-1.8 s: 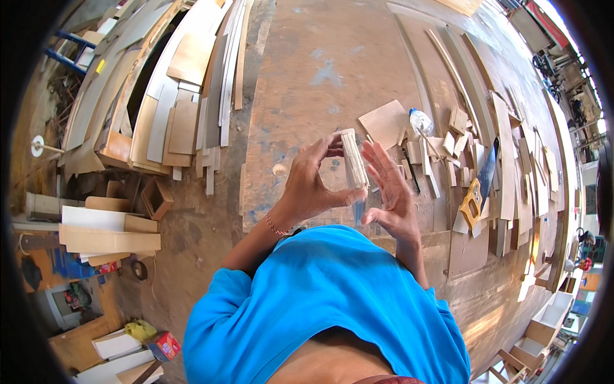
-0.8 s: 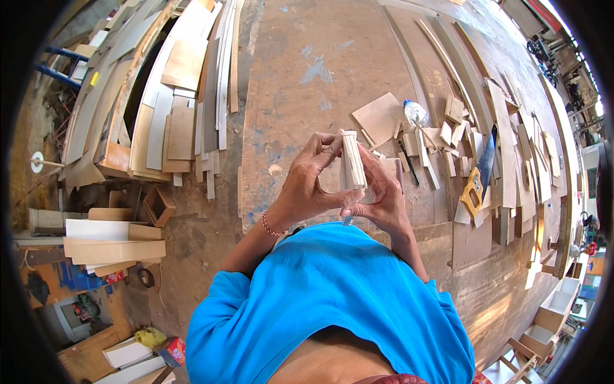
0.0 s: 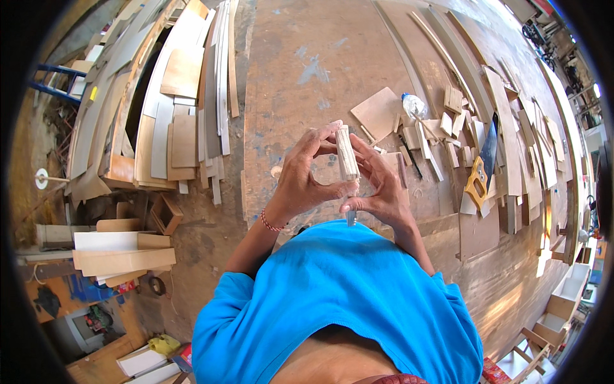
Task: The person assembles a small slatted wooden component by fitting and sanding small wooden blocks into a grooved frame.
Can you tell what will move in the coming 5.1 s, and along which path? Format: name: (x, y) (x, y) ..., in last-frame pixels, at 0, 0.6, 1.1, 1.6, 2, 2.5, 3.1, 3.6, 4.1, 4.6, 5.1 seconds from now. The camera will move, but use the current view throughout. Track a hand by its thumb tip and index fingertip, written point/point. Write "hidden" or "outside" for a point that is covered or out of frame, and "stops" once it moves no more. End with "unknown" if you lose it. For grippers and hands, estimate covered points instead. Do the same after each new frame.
slatted wooden panel: (346, 156) (344, 157) (331, 162) (314, 146) (340, 151) (354, 154) (366, 158) (354, 146) stops
left hand: (356, 188)/(337, 125) (352, 184)/(337, 128) (309, 142)/(308, 114) (247, 149)/(259, 118) (263, 165)/(282, 124) (262, 164)/(286, 124) (338, 207)/(309, 122) (290, 134)/(296, 119) stops
right hand: (341, 213)/(354, 136) (340, 212)/(352, 138) (358, 171)/(370, 119) (384, 162)/(357, 150) (417, 150)/(386, 142) (431, 145)/(399, 137) (429, 143)/(395, 138) (432, 131)/(401, 125) (416, 125)/(398, 123) (407, 131)/(391, 124) (407, 131)/(391, 123)

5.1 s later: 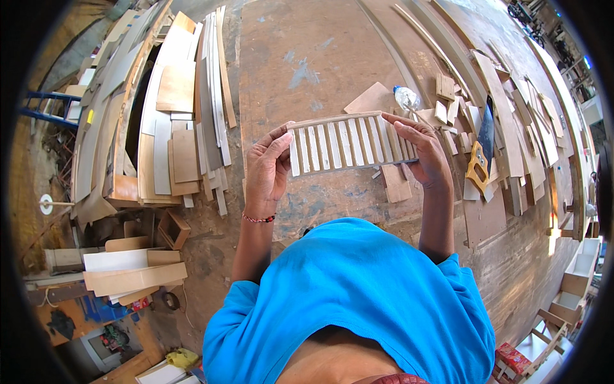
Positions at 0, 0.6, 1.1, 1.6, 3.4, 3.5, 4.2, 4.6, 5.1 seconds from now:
slatted wooden panel: (349, 142) (349, 142) (349, 123) (346, 125) (343, 155) (342, 155) (347, 140) (342, 139) (336, 147)
left hand: (283, 135)/(289, 124) (284, 131)/(289, 120) (276, 112)/(283, 97) (280, 115)/(284, 100) (286, 151)/(295, 128) (285, 151)/(293, 127) (314, 167)/(314, 146) (319, 161)/(310, 136) (319, 158)/(317, 137)
right hand: (398, 123)/(382, 116) (399, 122)/(384, 115) (404, 107)/(389, 98) (401, 109)/(386, 100) (401, 126)/(374, 114) (400, 129)/(377, 112) (370, 127)/(380, 96) (351, 130)/(349, 113) (345, 144)/(341, 133)

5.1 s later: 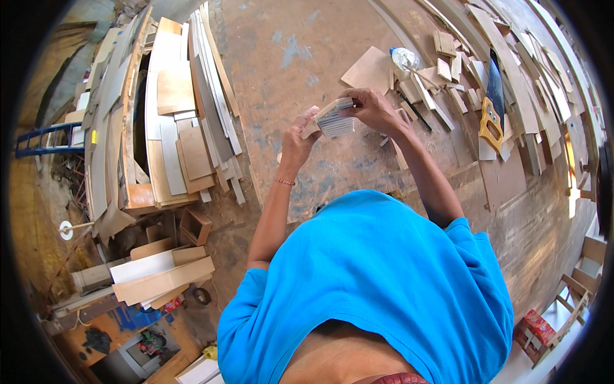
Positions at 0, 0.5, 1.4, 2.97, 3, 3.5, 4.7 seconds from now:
wooden sanding block: (404, 130) (404, 130) (404, 130) (404, 130) (404, 130) (404, 130) (443, 128)
left hand: (321, 132)/(315, 111) (321, 136)/(319, 120) (321, 139)/(319, 135) (329, 143)/(320, 125) (328, 143)/(317, 125) (334, 146)/(328, 127) (407, 112)/(390, 103)
right hand: (344, 114)/(339, 103) (347, 123)/(340, 104) (347, 129)/(342, 120) (346, 134)/(342, 126) (344, 137)/(341, 130) (335, 145)/(338, 151) (442, 150)/(444, 121)

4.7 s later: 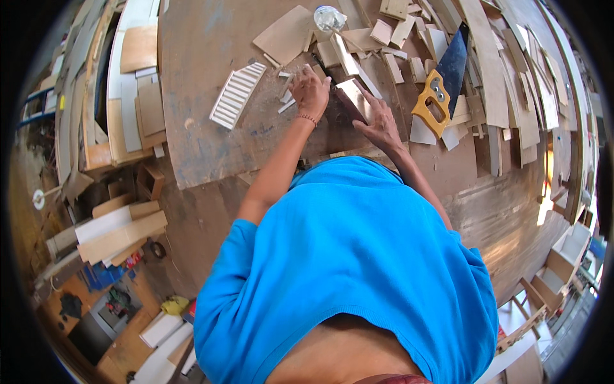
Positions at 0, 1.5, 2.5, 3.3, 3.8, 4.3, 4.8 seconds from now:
slatted wooden panel: (236, 95) (236, 100) (256, 81) (265, 73) (266, 70) (273, 69) (276, 57)
small wooden strip: hidden (288, 64) (260, 54) (261, 53) (264, 50) (265, 49) (272, 37)
left hand: (326, 79)/(307, 69) (270, 87)/(234, 73) (270, 97)/(220, 73) (278, 94)/(238, 55) (281, 89)/(240, 54) (283, 88)/(246, 51) (294, 78)/(248, 44)
right hand: (357, 126)/(365, 92) (299, 68)/(295, 69) (282, 52)/(273, 46) (285, 52)/(276, 46) (286, 48)/(280, 43) (286, 45)/(281, 41) (281, 17)/(277, 31)

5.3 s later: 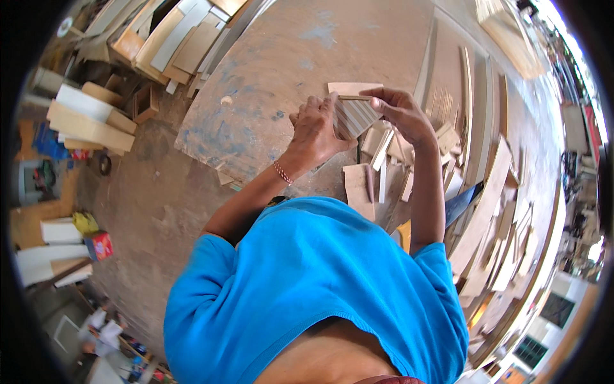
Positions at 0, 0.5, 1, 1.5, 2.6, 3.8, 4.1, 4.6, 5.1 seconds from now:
slatted wooden panel: (349, 117) (342, 113) (319, 129) (285, 145) stops
small wooden strip: (354, 97) (343, 93) (342, 108) (352, 137) hidden hidden hidden hidden hidden
wooden sanding block: (363, 188) (363, 188) (363, 188) (363, 188) (359, 158) (347, 171) (345, 180) (354, 165) (351, 160)
left hand: (349, 141)/(332, 91) (350, 142)/(313, 84) (315, 149)/(309, 94) (316, 157)/(308, 116) (340, 180)/(342, 179) (335, 182)/(336, 182) (335, 174)/(338, 173) (340, 181)/(344, 182) (340, 180)/(343, 183)
right hand: (371, 99)/(363, 97) (360, 94)/(353, 91) (356, 107)/(350, 107) (361, 146)/(354, 147) (346, 183)/(356, 160) (336, 187)/(342, 168) (338, 192)/(344, 169) (342, 183)/(350, 160) (342, 178)/(347, 156)

